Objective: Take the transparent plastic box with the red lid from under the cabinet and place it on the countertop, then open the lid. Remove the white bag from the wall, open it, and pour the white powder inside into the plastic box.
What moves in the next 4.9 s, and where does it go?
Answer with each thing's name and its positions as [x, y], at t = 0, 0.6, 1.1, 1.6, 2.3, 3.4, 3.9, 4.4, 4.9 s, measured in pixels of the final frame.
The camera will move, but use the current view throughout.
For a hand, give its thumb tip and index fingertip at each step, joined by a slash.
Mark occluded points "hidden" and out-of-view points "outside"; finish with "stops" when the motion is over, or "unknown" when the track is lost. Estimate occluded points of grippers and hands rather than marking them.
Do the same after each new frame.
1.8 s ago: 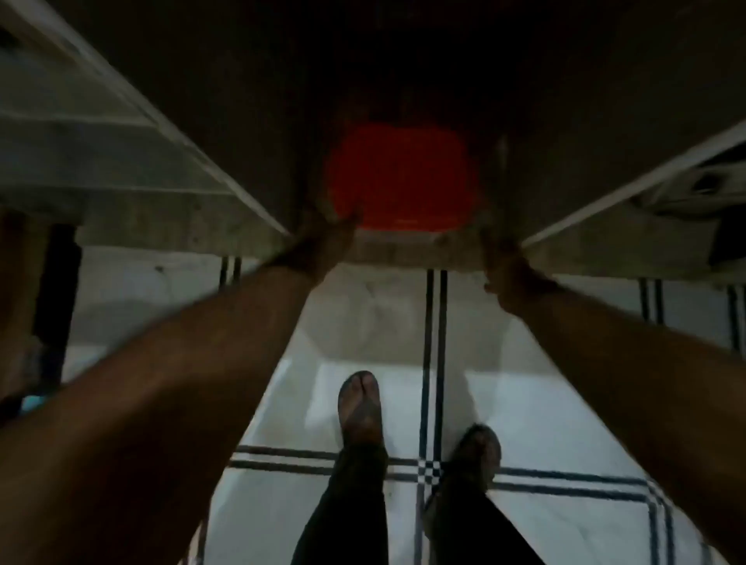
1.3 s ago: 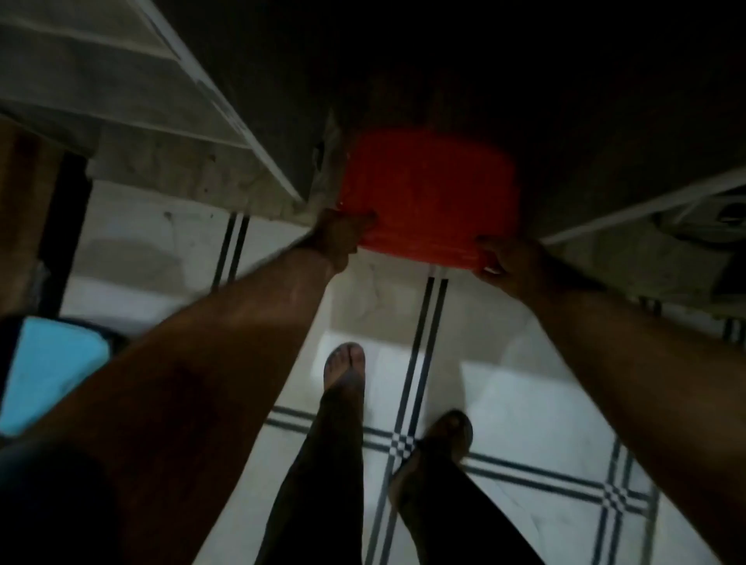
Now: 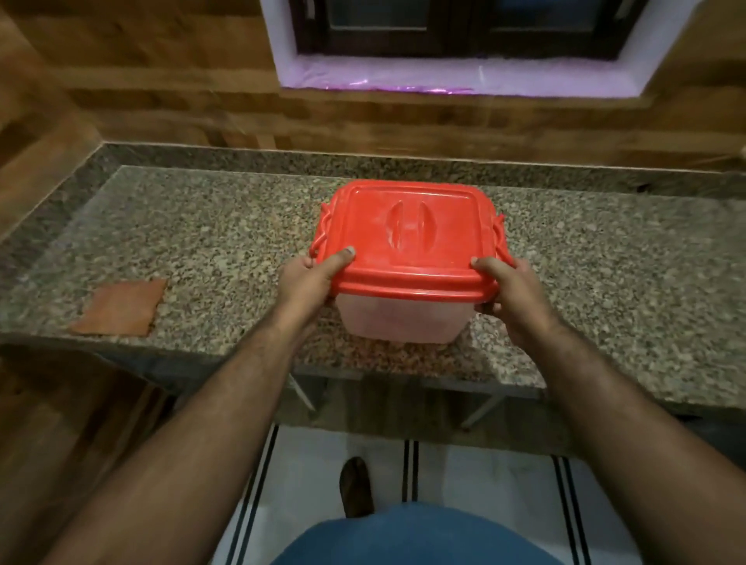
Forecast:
transparent plastic box: [406, 297] [394, 278] [403, 284] [403, 284] [403, 284] [406, 245] stops
red plastic lid: [410, 235] [414, 242] [413, 251] [405, 246] [403, 189] [529, 284] [519, 313] stops
left hand: [352, 252]/[339, 266] [323, 200]/[319, 232] [327, 239]/[341, 250] [354, 215]/[334, 208] [316, 180]/[290, 174] [458, 290]/[426, 285] [420, 195]/[407, 214] outside outside
right hand: [473, 260]/[484, 257] [495, 216]/[489, 248] [496, 254]/[484, 262] [458, 226]/[486, 219] [469, 171]/[471, 146] [520, 320]/[508, 310] [497, 154]/[496, 184] outside outside

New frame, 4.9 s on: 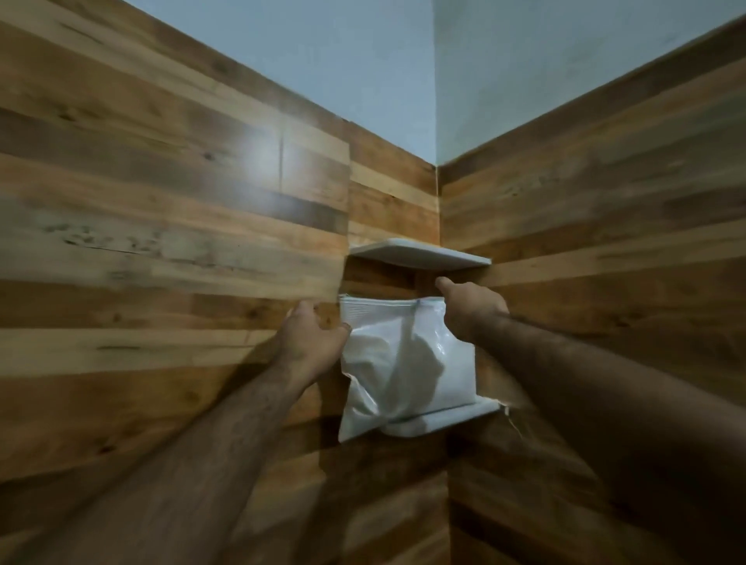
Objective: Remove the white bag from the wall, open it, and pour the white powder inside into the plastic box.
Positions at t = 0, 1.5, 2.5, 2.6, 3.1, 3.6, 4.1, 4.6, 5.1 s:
right hand: [460, 304]/[440, 277] outside unknown

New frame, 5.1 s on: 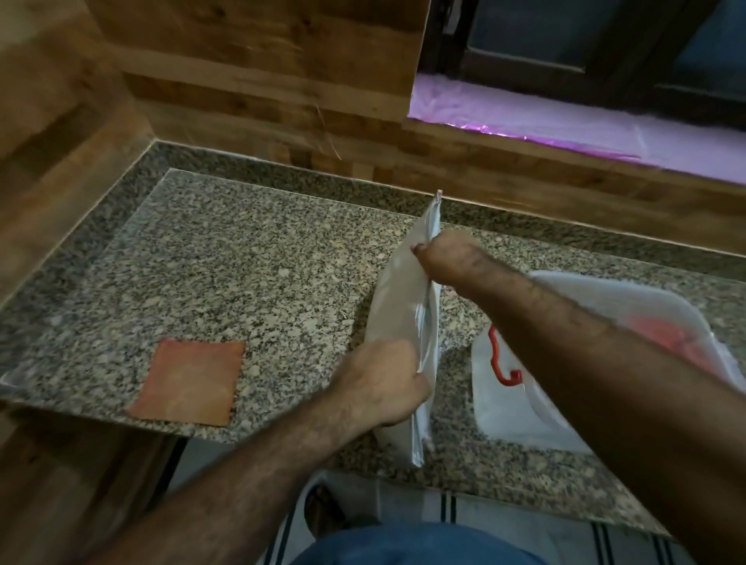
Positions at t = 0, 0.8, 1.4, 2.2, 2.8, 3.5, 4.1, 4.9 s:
white zip bag: [406, 326] [569, 146] outside [700, 253] [703, 281] [716, 324] [661, 313] [636, 317]
left hand: [424, 371]/[398, 382] outside/[441, 61] outside/[525, 8] outside outside outside [669, 172]/[614, 229] [478, 246]/[471, 278]
right hand: [411, 243]/[434, 261] outside outside outside outside/[740, 258] outside outside outside

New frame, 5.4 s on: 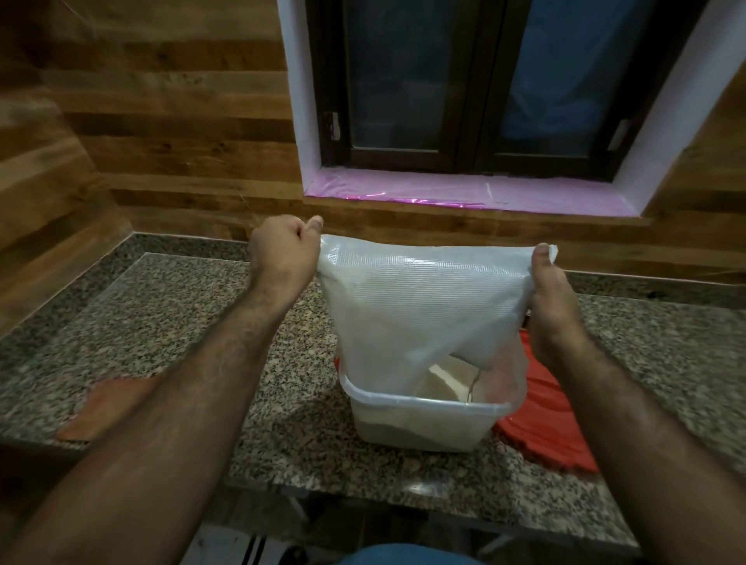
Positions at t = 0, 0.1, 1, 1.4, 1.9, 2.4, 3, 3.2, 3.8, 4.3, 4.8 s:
white zip bag: [428, 309] [429, 306] [426, 301] [416, 291] [417, 297] [421, 302] [425, 300] [426, 298] [432, 295] [424, 299] [421, 281]
left hand: [315, 217]/[307, 254] [321, 206]/[314, 244] [377, 221]/[341, 240] [387, 210]/[336, 214] [385, 198]/[339, 209] [397, 219]/[348, 212] [428, 256]/[397, 181] [432, 266]/[402, 183] [432, 248]/[398, 162] [436, 263]/[404, 200] [379, 217]/[331, 227]
right hand: [544, 246]/[511, 261] [551, 240]/[522, 256] [573, 229]/[539, 242] [570, 215]/[548, 233] [447, 237]/[485, 238] [434, 242]/[468, 243] [440, 232]/[473, 245] [443, 233]/[476, 247] [449, 224]/[485, 240] [436, 223]/[472, 237] [576, 210]/[519, 238]

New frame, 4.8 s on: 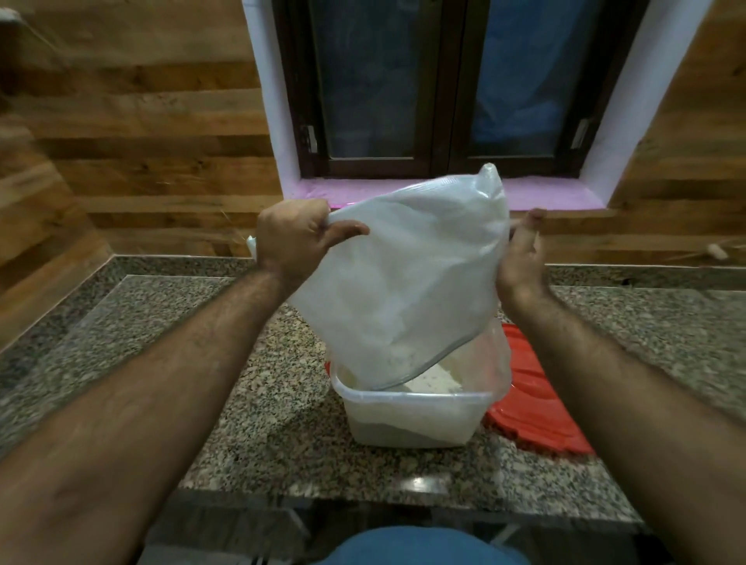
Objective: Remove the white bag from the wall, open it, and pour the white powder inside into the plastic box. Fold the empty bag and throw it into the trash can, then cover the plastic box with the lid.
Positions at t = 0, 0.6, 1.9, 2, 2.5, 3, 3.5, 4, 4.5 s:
transparent plastic box: [417, 400] [417, 400] [417, 400] [417, 400] [417, 400] [417, 400] [417, 400] [413, 355] [422, 355]
red plastic lid: [535, 393] [535, 393] [535, 393] [535, 393] [535, 393] [535, 393] [535, 393] [539, 383] [552, 332]
white zip bag: [402, 277] [393, 271] [256, 374] [260, 390] [267, 389] [266, 390] [251, 381] stops
left hand: [359, 221]/[313, 233] [360, 206]/[315, 216] [188, 360]/[185, 370] [197, 379]/[193, 377] [232, 415]/[231, 379] [235, 401]/[238, 373] [370, 358]/[380, 342] [438, 419]/[420, 411] [458, 420]/[422, 414]
right hand: [540, 202]/[493, 233] [531, 233]/[485, 266] [280, 335]/[294, 342] [284, 356]/[302, 356] [240, 416]/[270, 380] [256, 412]/[278, 387] [406, 346]/[402, 337] [518, 435]/[530, 428] [563, 348]/[561, 336]

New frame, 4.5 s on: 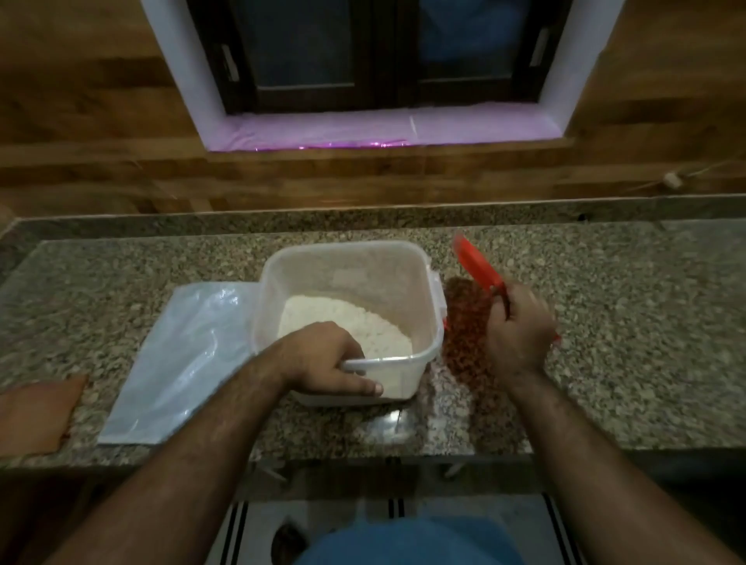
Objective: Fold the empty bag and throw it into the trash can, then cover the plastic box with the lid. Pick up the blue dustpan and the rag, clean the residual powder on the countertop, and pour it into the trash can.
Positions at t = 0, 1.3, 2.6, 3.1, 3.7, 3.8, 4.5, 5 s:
transparent plastic box: [350, 317] [350, 373] [350, 373] [353, 369] [358, 257] [358, 258] [361, 247] [361, 247]
red plastic lid: [495, 280] [352, 299] [351, 301] [349, 295] [353, 196] stops
left hand: [383, 383]/[351, 377] [296, 297]/[294, 304] [302, 285]/[267, 275] [337, 308]/[280, 274] [344, 196]/[301, 183] [341, 194]/[300, 182] [180, 354]/[149, 352] [141, 362]/[141, 357]
right hand: [499, 298]/[499, 285] [403, 271]/[406, 289] [403, 278]/[432, 277] [384, 299]/[423, 266] [381, 195]/[407, 181] [381, 191]/[407, 180] [262, 357]/[281, 355] [258, 350]/[264, 348]

